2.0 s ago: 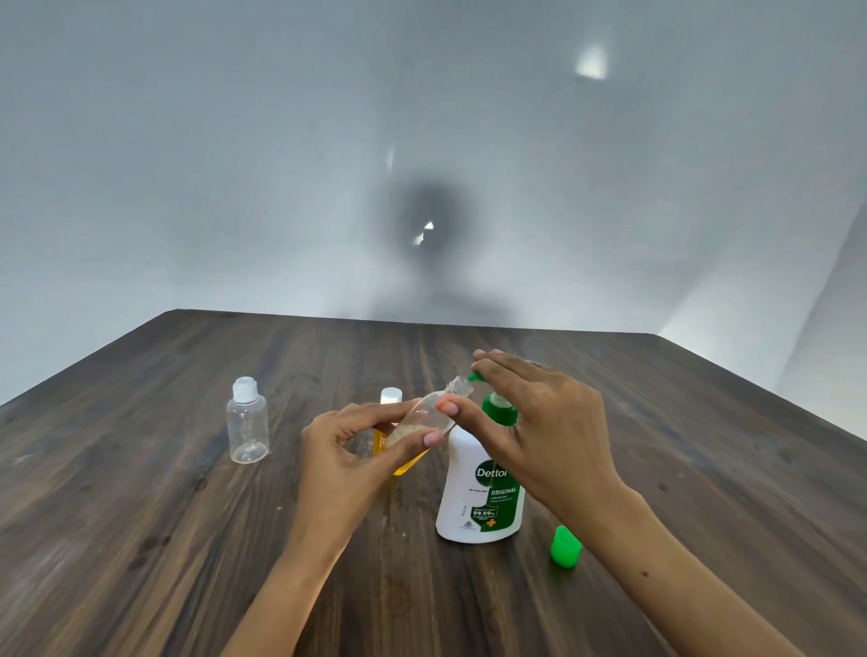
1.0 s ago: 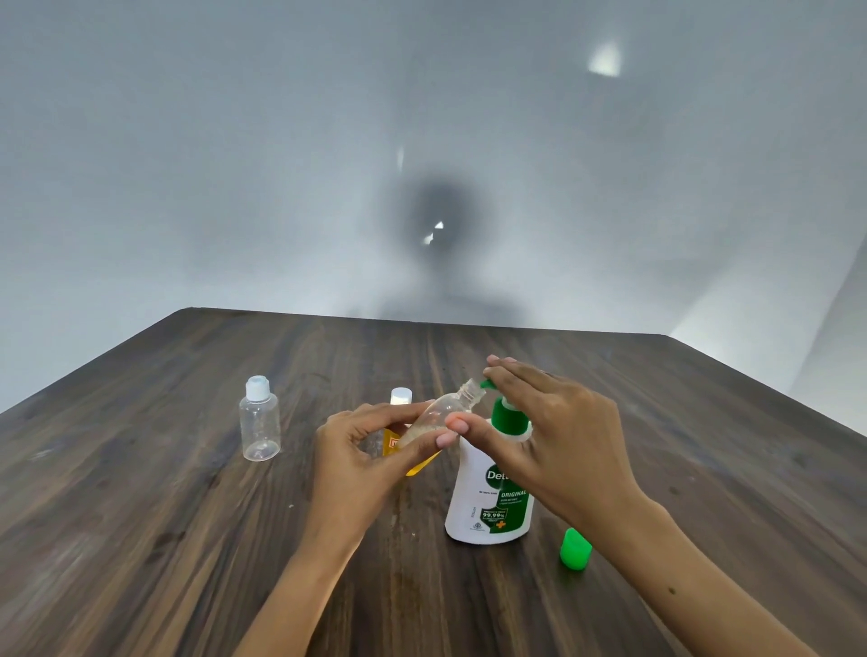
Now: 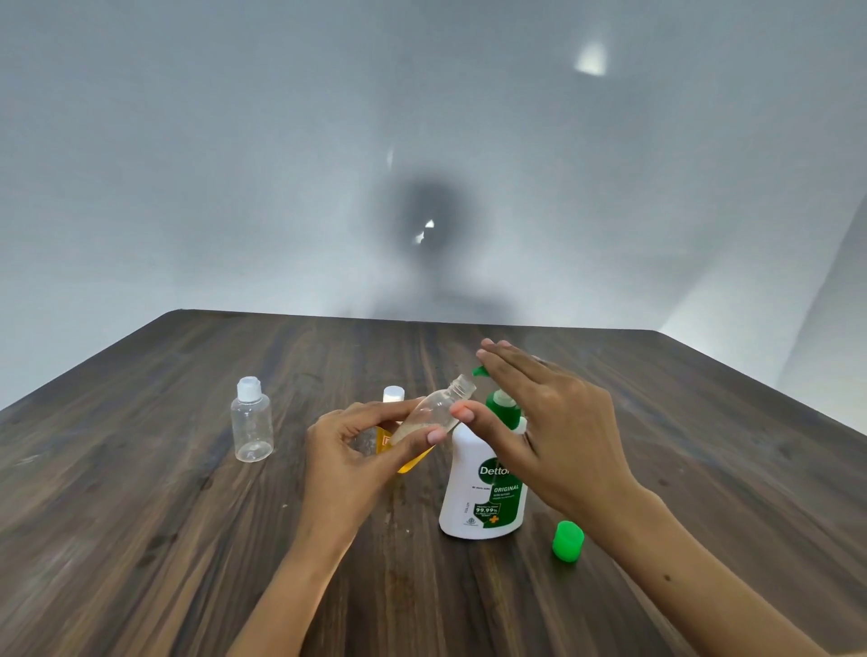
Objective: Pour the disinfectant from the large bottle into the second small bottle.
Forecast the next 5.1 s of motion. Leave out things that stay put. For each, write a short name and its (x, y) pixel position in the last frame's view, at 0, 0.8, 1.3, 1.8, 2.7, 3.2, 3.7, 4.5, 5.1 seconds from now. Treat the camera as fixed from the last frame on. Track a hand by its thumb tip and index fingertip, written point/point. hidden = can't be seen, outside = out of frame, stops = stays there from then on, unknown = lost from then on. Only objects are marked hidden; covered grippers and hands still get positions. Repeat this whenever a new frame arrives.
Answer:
right hand: (457, 391)/(477, 357) (458, 387)/(475, 362) (452, 394)/(476, 368) (450, 395)/(475, 367) (451, 390)/(476, 367) (446, 399)/(472, 374) (448, 394)/(474, 367) stops

